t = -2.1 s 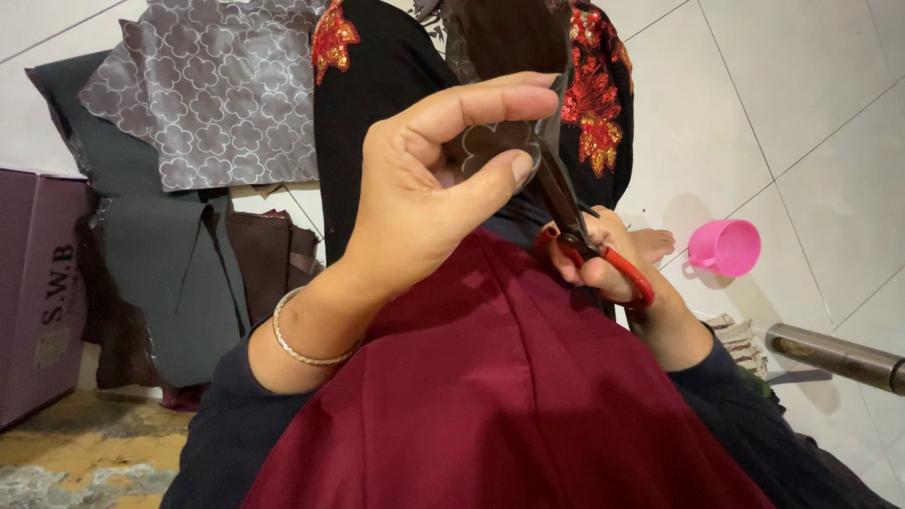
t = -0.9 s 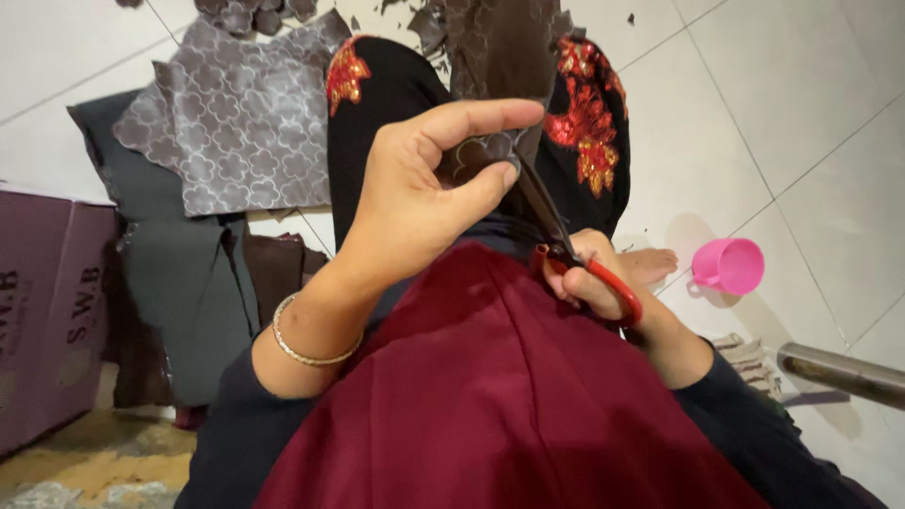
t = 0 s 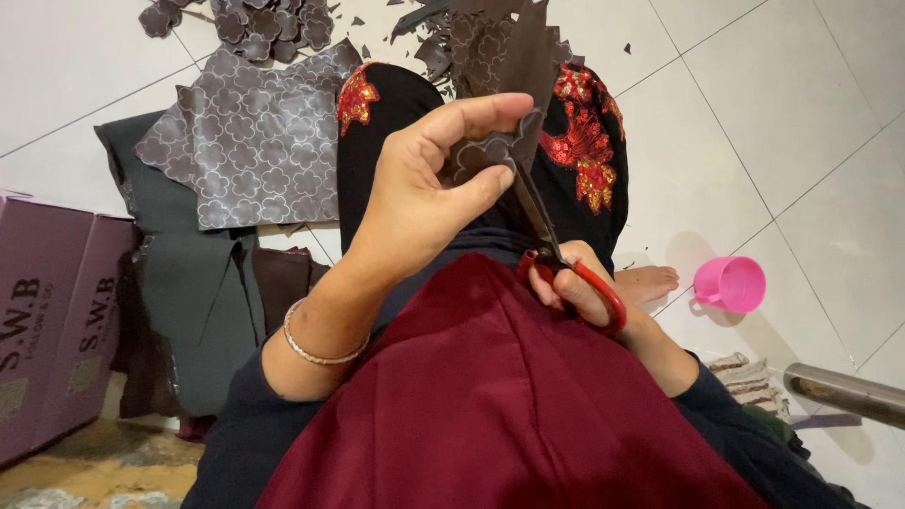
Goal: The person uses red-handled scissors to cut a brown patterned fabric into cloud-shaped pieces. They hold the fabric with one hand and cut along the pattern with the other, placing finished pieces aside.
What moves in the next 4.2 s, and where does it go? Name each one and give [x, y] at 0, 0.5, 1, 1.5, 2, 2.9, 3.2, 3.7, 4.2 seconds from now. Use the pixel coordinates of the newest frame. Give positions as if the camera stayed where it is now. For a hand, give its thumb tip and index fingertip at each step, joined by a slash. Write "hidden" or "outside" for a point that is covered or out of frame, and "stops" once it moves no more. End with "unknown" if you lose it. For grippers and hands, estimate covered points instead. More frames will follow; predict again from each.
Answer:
brown patterned fabric sheet: [523, 73] [545, 83] [547, 84] [552, 89] [536, 79] [493, 143] stops
small cloud-shaped brown fabric piece: hidden hidden hidden hidden [500, 169] [491, 179] [493, 185] stops
left hand: [502, 178]/[521, 103] [513, 182]/[522, 103] [525, 183]/[528, 104] [524, 195]/[528, 112] [512, 195]/[510, 109] [517, 200]/[516, 153] [523, 208]/[527, 163] [525, 211]/[529, 172] [514, 208]/[523, 176]
right hand: [567, 279]/[555, 303] [559, 278]/[543, 298] [558, 282]/[536, 299] [559, 284]/[540, 300] [570, 288]/[556, 302] [585, 305]/[546, 293] [593, 310]/[529, 278] [584, 302]/[524, 276] [577, 292]/[548, 292]

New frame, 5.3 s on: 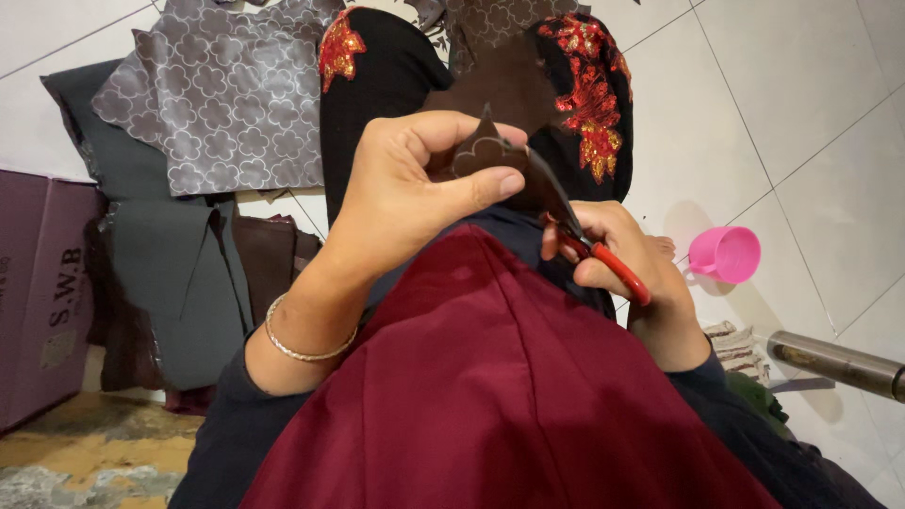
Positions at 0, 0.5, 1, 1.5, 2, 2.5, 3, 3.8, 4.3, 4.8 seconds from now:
red-handled scissors: [577, 238] [575, 238] [575, 241] [573, 250] [571, 247] [570, 245] [570, 245] [574, 222] [602, 141] [616, 128]
small cloud-shaped brown fabric piece: [488, 153] [487, 160] [485, 164] [487, 170] [494, 174] [492, 177] [488, 177] [488, 144] [534, 151] [540, 138]
left hand: [513, 178]/[518, 142] [513, 188]/[516, 161] [507, 195]/[512, 168] [514, 200]/[517, 173] [519, 203]/[523, 175] [514, 205]/[518, 186] [514, 205]/[513, 190] [510, 172]/[516, 138] [527, 149]/[522, 145] [523, 155]/[519, 139]
right hand: [588, 281]/[551, 253] [589, 276]/[564, 264] [600, 274]/[586, 273] [632, 283]/[558, 288] [621, 270]/[546, 251] [622, 272]/[563, 284] [612, 264]/[581, 282] [611, 262]/[557, 264] [551, 173]/[544, 168] [555, 158]/[551, 137]

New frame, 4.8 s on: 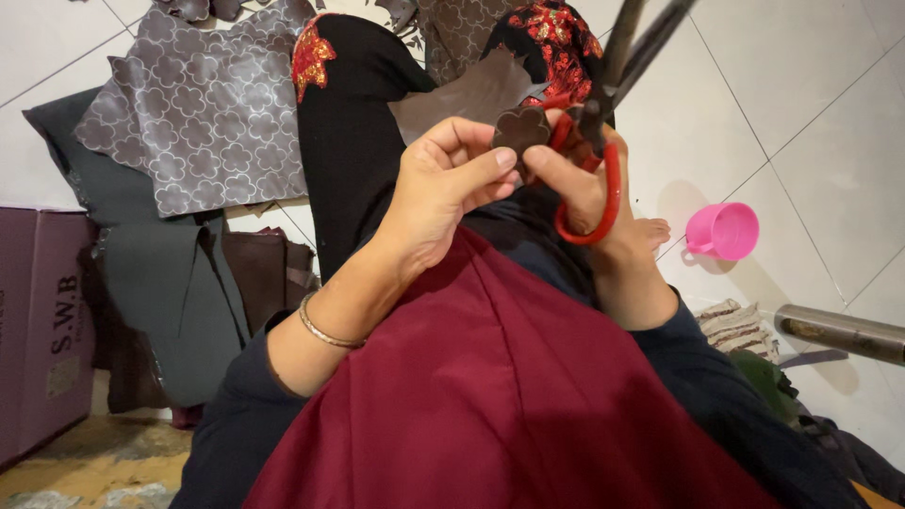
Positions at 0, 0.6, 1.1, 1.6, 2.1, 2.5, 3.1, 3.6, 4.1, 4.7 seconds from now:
red-handled scissors: [597, 119] [603, 126] [527, 192] [528, 195] [531, 200] [538, 207] [546, 211] [549, 211] [544, 211] [533, 207]
small cloud-shaped brown fabric piece: [520, 134] [500, 158] [492, 140] [495, 146] [493, 149] [491, 156] stops
left hand: [504, 152]/[500, 136] [494, 144]/[498, 131] [478, 135]/[469, 124] [486, 147]/[474, 135] [485, 148]/[473, 135] [484, 151]/[473, 136] [485, 154]/[474, 129] [486, 155]/[460, 118] stops
right hand: [538, 153]/[532, 132] [559, 160]/[540, 130] [525, 233]/[491, 199] [537, 241]/[496, 210] [554, 242]/[508, 224] [571, 251]/[528, 231] [577, 253]/[537, 230] [588, 251]/[553, 235] [579, 248]/[545, 239] [558, 247]/[535, 246]

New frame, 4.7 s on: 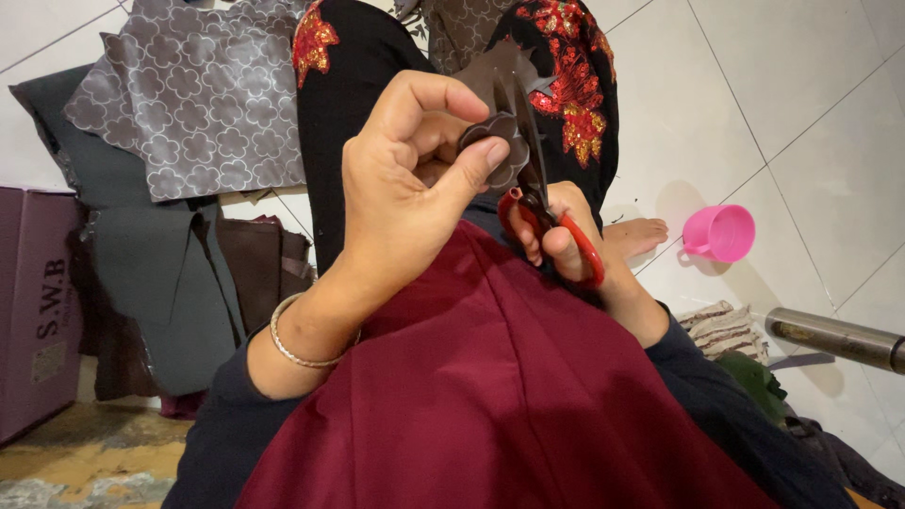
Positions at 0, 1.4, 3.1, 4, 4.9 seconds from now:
red-handled scissors: [537, 204] [553, 79] [536, 108] [595, 144] [722, 132]
brown patterned fabric sheet: [492, 76] [492, 76] [492, 76] [455, 66] [616, 80]
small cloud-shaped brown fabric piece: [496, 151] [486, 121] hidden hidden hidden
left hand: [498, 143]/[474, 110] [478, 104]/[474, 95] outside [438, 105]/[436, 105] [447, 138]/[457, 117]
right hand: [563, 244]/[536, 244] [513, 135]/[507, 136] [515, 135]/[517, 146] [564, 158]/[560, 168] [629, 150]/[656, 89]

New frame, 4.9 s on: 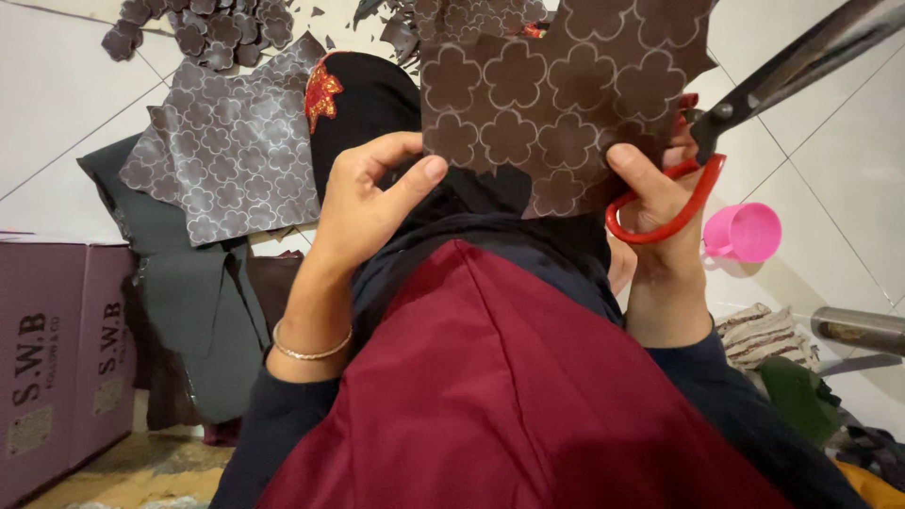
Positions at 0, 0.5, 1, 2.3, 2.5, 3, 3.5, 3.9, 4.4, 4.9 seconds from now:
red-handled scissors: [710, 130] [722, 139] [657, 151] [554, 243] [551, 244] [575, 218] [566, 223] [568, 228] [580, 237] [587, 244]
brown patterned fabric sheet: [566, 102] [534, 132] [497, 172] [303, 139] [305, 141] [298, 130] [391, 122] [380, 120] [368, 141] [377, 144]
left hand: [441, 165]/[449, 145] [420, 208]/[458, 182] [408, 277]/[459, 233] [457, 179]/[438, 136] [454, 181]/[444, 146] [419, 194]/[430, 163] [441, 231]/[450, 196] [411, 222]/[417, 162] [411, 178]/[379, 226] [402, 181]/[406, 185]
right hand: [620, 157]/[640, 96] [632, 177]/[650, 106] [581, 174]/[619, 130] [529, 272]/[541, 248] [527, 275]/[539, 252] [564, 259]/[545, 225] [549, 256]/[544, 233] [538, 261]/[557, 234] [552, 274]/[568, 240] [554, 272]/[562, 239]

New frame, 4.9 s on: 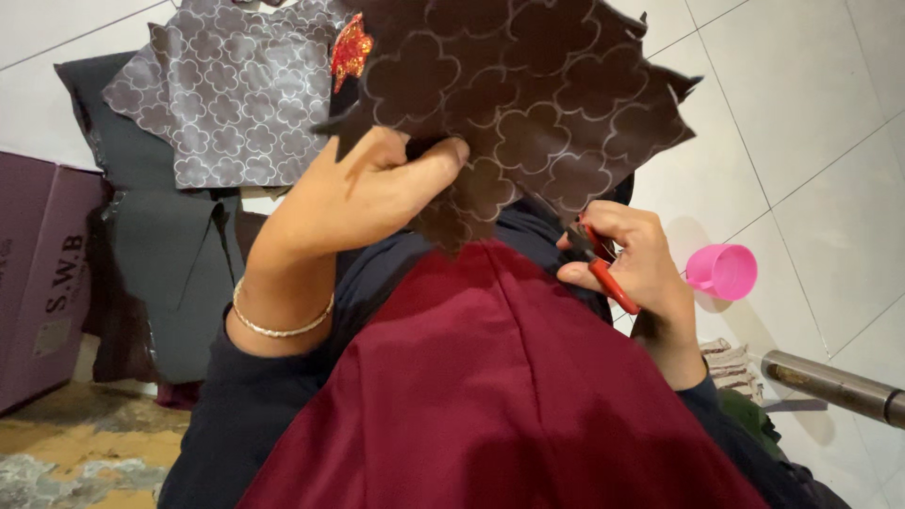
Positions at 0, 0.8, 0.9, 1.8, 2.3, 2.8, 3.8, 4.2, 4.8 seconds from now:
red-handled scissors: [594, 254] [631, 170] [636, 151] [666, 152] [688, 156] [577, 207] [576, 215] stops
brown patterned fabric sheet: [506, 102] [492, 167] [486, 144] [444, 103] [399, 86] [418, 106] [430, 129] [427, 129] [411, 124]
left hand: [436, 155]/[438, 161] [440, 192]/[415, 187] [422, 161]/[433, 146] [501, 176]/[512, 151] [468, 148]/[481, 143] [500, 156]/[515, 145] [507, 174]/[518, 187] [508, 173]/[521, 193] [489, 169]/[501, 168]
right hand: [558, 277]/[570, 245] [581, 192]/[583, 172] [584, 175]/[583, 157] [587, 158]/[601, 169] [631, 181]/[630, 167] [576, 242]/[543, 221] [591, 254]/[537, 241] [594, 256]/[535, 232] [581, 252]/[534, 233]

